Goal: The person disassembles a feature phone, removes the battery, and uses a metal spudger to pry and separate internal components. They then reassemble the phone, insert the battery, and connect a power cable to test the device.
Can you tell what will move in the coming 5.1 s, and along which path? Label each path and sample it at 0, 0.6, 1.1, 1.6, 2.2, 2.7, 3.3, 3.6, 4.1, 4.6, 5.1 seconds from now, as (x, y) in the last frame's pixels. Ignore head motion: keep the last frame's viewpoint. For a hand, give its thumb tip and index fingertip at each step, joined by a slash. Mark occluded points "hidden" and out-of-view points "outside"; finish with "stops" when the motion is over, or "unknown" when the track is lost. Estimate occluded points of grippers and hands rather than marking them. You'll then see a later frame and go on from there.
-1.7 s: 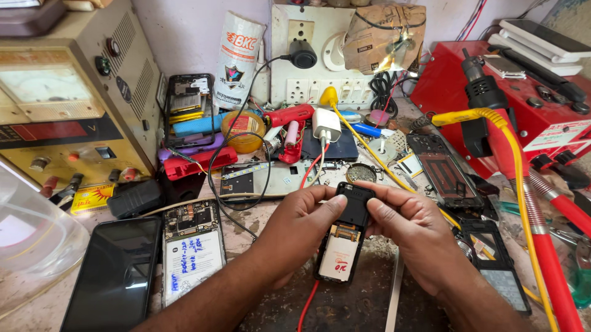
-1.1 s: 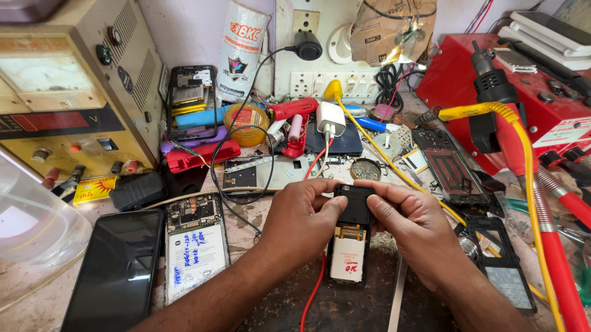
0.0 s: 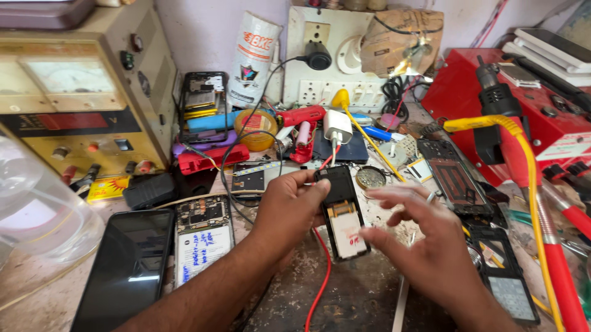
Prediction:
black feature phone: (343, 212) (336, 213) (338, 218) (357, 242) (375, 221) (401, 214) (375, 237) (379, 244) (363, 259) (369, 242) (364, 230)
left hand: (327, 182)/(338, 179) (321, 178)/(333, 181) (326, 184)/(340, 189) (350, 206)/(363, 206) (384, 248)/(381, 188) (371, 236)/(393, 193) (370, 246)/(389, 209) (375, 249)/(393, 219) (376, 237)/(390, 218) (369, 237)/(382, 218) (365, 228)/(368, 205)
right hand: (363, 232)/(371, 195) (348, 262)/(342, 224) (355, 255)/(350, 232) (368, 219)/(372, 200) (400, 212)/(393, 192) (408, 215)/(410, 193) (388, 163)/(392, 134) (370, 145)/(393, 110) (353, 171)/(369, 132) (360, 157)/(383, 123) (515, 229)/(522, 223)

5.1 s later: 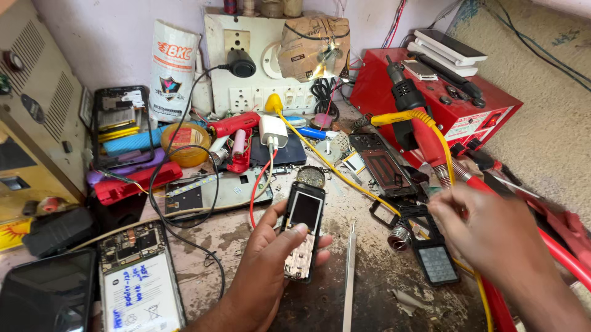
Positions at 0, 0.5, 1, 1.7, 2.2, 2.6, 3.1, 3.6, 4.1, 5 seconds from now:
black feature phone: (303, 231) (284, 223) (282, 227) (285, 234) (285, 229) (283, 228) (286, 218) (292, 217) (292, 217) (307, 248)
black phone front cover with keypad: (429, 247) (430, 243) (441, 242) (404, 230) (376, 248) (375, 226) (310, 202) (284, 217) (285, 218) (302, 250)
left hand: (303, 229)/(305, 206) (281, 228)/(273, 196) (285, 233)/(275, 197) (287, 239)/(283, 202) (253, 205)/(276, 185) (250, 207)/(271, 187) (260, 206)/(267, 178) (271, 211)/(273, 181) (292, 216)/(274, 167) (294, 213)/(294, 203)
right hand: (428, 205)/(434, 198) (421, 262)/(450, 230) (436, 263)/(461, 226) (408, 254)/(424, 219) (397, 242)/(372, 234) (400, 202)/(375, 192) (331, 223)/(321, 198) (291, 257)/(304, 206) (305, 264)/(302, 208) (319, 213)/(309, 201)

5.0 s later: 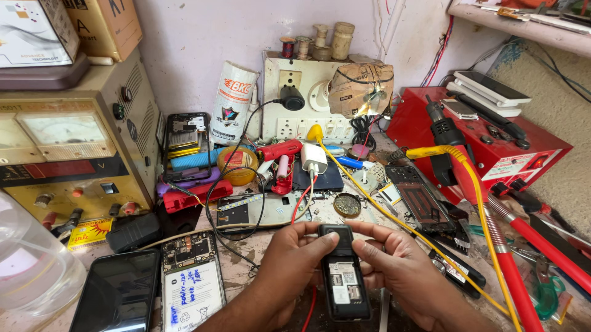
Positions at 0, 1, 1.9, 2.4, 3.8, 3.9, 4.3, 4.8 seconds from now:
black feature phone: (344, 272) (343, 260) (343, 263) (345, 266) (349, 257) (348, 256) (362, 240) (363, 247)
black phone front cover with keypad: (344, 272) (343, 260) (343, 263) (345, 266) (349, 257) (348, 256) (362, 240) (363, 247)
left hand: (335, 237)/(334, 228) (330, 231)/(332, 213) (334, 233)/(339, 215) (334, 235)/(340, 218) (343, 239)/(344, 213) (342, 239)/(340, 216) (352, 253)/(356, 224) (349, 261)/(354, 235)
right hand: (357, 240)/(346, 227) (356, 259)/(352, 241) (347, 275)/(345, 255) (408, 230)/(404, 235) (348, 254)/(354, 219) (356, 254)/(356, 218) (371, 255)/(373, 226) (372, 260)/(371, 235)

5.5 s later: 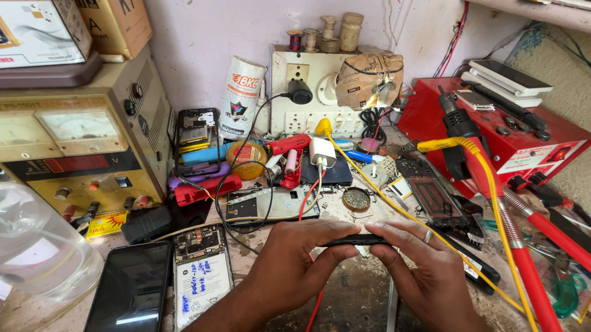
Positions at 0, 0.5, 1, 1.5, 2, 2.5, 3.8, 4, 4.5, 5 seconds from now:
black feature phone: (358, 241) (365, 233) (367, 242) (364, 237) (358, 244) (334, 251) (204, 198) (207, 194) (239, 191) (240, 190)
black phone front cover with keypad: (358, 241) (365, 233) (367, 242) (364, 237) (358, 244) (334, 251) hidden hidden hidden hidden
black charging cable: (216, 197) (216, 197) (216, 197) (216, 197) (216, 197) (216, 197) (216, 197) (213, 196) (234, 245) (245, 244)
left hand: (353, 253)/(357, 229) (348, 244)/(353, 225) (344, 250)/(356, 225) (357, 251)/(354, 219) (348, 262)/(348, 233) (328, 270)/(326, 244) (176, 161)/(193, 166) (184, 177)/(180, 168) (192, 166)/(206, 156) (231, 183)/(198, 155)
right hand: (374, 251)/(374, 226) (385, 247)/(387, 217) (377, 256)/(382, 225) (380, 247)/(381, 223) (373, 255)/(369, 235) (362, 259)/(359, 237) outside (266, 260)/(265, 253) (297, 218)/(293, 191) (305, 218)/(300, 191)

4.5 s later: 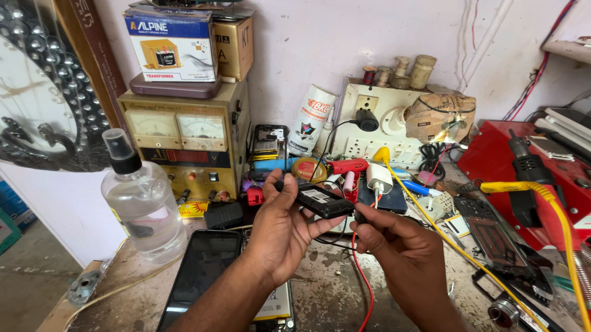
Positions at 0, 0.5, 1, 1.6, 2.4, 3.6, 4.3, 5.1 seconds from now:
black feature phone: (316, 199) (318, 198) (321, 193) (319, 192) (328, 198) (313, 191) (320, 206) (375, 219)
black charging cable: (328, 240) (338, 240) (345, 246) (345, 246) (359, 248) (364, 250) (381, 251) (362, 239)
left hand: (285, 172)/(290, 166) (317, 191)/(284, 164) (327, 198)/(278, 161) (333, 208)/(277, 152) (346, 216)/(297, 161) (336, 215)/(326, 173) (351, 240)/(342, 196) (350, 212)/(384, 223)
right hand: (365, 233)/(362, 208) (371, 234)/(369, 208) (379, 230)/(362, 222) (371, 232)/(358, 232) (369, 238)/(359, 238) (361, 239)/(358, 225) (372, 239)/(370, 224) (560, 320)/(548, 309)

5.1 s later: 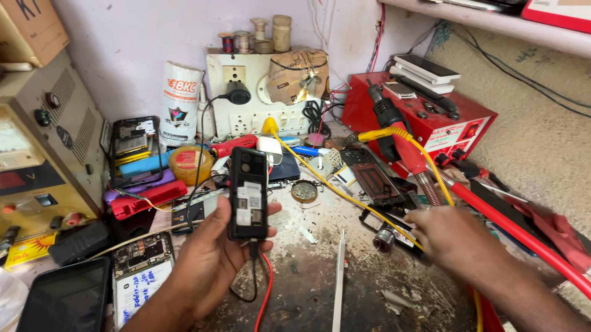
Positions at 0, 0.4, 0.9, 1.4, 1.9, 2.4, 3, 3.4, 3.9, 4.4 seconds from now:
black feature phone: (248, 195) (259, 202) (285, 220) (289, 223) (274, 223) (268, 222) (269, 218) (263, 214) (242, 223) (240, 219)
black charging cable: (199, 226) (195, 234) (194, 240) (193, 238) (181, 236) (179, 236) (180, 233) (179, 236) (159, 227) (157, 233)
black phone battery with white label: (403, 234) (397, 233) (399, 230) (400, 230) (331, 190) (275, 204) (271, 229) (265, 228) (246, 238) (245, 236)
left hand: (217, 195)/(261, 196) (238, 208)/(269, 207) (263, 224)/(293, 217) (267, 227)/(296, 218) (251, 224)/(281, 221) (245, 220)/(276, 219) (249, 221)/(277, 211) (246, 215)/(272, 205) (223, 201)/(249, 204) (234, 204)/(246, 199)
right hand: (419, 231)/(411, 225) (408, 238)/(402, 231) (404, 240)/(401, 217) (404, 240)/(406, 221) (349, 188)/(340, 176) (285, 204)/(279, 180) (278, 225)/(267, 203) (275, 220)/(261, 198) (260, 290)/(243, 207) (261, 276)/(248, 206)

